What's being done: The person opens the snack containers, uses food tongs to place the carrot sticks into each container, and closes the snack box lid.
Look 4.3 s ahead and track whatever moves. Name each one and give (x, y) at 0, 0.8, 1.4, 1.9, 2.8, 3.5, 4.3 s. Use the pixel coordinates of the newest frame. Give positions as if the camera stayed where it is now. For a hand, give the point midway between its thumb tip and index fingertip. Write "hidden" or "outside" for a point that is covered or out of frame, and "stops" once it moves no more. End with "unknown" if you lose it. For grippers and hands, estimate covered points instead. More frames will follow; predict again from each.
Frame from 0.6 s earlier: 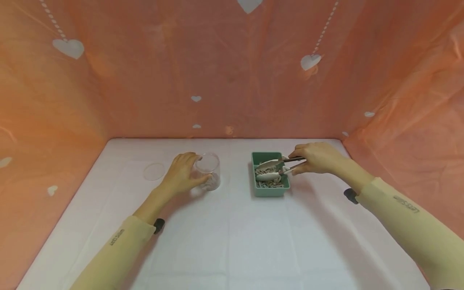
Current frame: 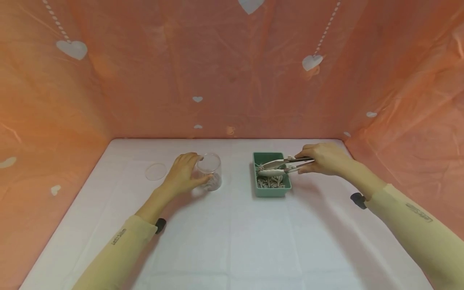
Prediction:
metal food tongs with white tips: (285, 166) (295, 158) (294, 153) (286, 148) (253, 142) (234, 151) (236, 152)
bunch of brownish snack sticks: (262, 169) (267, 161) (266, 156) (256, 151) (221, 149) (206, 161) hidden
right hand: (296, 168) (306, 160) (306, 156) (299, 152) (264, 144) (245, 152) (246, 153)

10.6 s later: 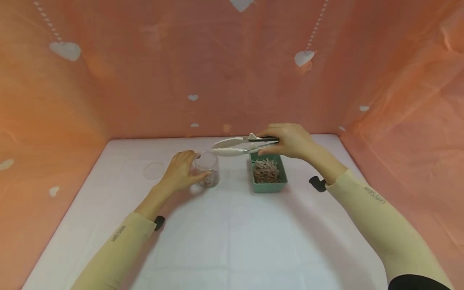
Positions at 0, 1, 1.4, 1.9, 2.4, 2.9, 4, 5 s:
metal food tongs with white tips: (245, 145) (290, 163) (288, 162) (284, 164) (284, 166) (284, 166) (284, 155) (242, 144)
bunch of brownish snack sticks: hidden hidden hidden hidden hidden (262, 171) (260, 158) (216, 148)
right hand: (256, 148) (299, 163) (296, 163) (294, 164) (294, 168) (295, 167) (295, 157) (253, 147)

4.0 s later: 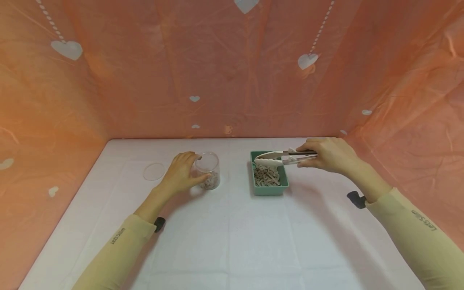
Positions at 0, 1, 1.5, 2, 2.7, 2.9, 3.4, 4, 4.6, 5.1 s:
metal food tongs with white tips: (286, 158) (243, 146) (231, 150) (232, 151) (269, 152) (277, 155) (285, 166) (280, 166) (279, 167) (279, 170)
bunch of brownish snack sticks: (261, 160) (217, 150) (206, 156) hidden hidden hidden hidden hidden hidden hidden
right hand: (296, 161) (254, 150) (242, 153) (244, 153) (278, 155) (287, 158) (295, 167) (289, 167) (288, 168) (288, 172)

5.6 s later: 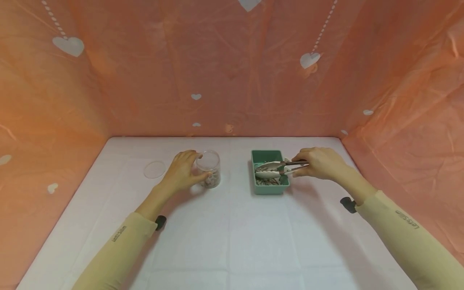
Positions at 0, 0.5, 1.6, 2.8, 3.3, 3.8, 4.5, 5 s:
metal food tongs with white tips: (281, 168) (284, 166) (288, 161) (254, 143) (235, 146) (229, 150) (236, 150) (265, 149)
bunch of brownish snack sticks: (260, 171) (261, 168) (263, 163) (228, 147) (208, 150) (204, 156) hidden hidden
right hand: (292, 170) (295, 168) (298, 164) (266, 146) (246, 147) (240, 151) (248, 151) (276, 151)

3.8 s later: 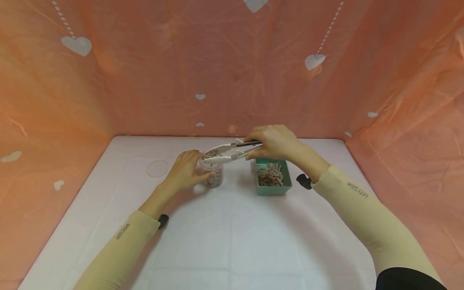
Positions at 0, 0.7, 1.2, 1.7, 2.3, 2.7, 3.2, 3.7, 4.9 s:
metal food tongs with white tips: (233, 151) (240, 150) (268, 150) (292, 163) (291, 171) (290, 172) (289, 170) (293, 166) (271, 144)
bunch of brownish snack sticks: hidden hidden hidden hidden hidden hidden (267, 173) (268, 168) (240, 146)
right hand: (243, 152) (252, 151) (279, 152) (303, 166) (303, 174) (302, 173) (301, 172) (304, 169) (282, 147)

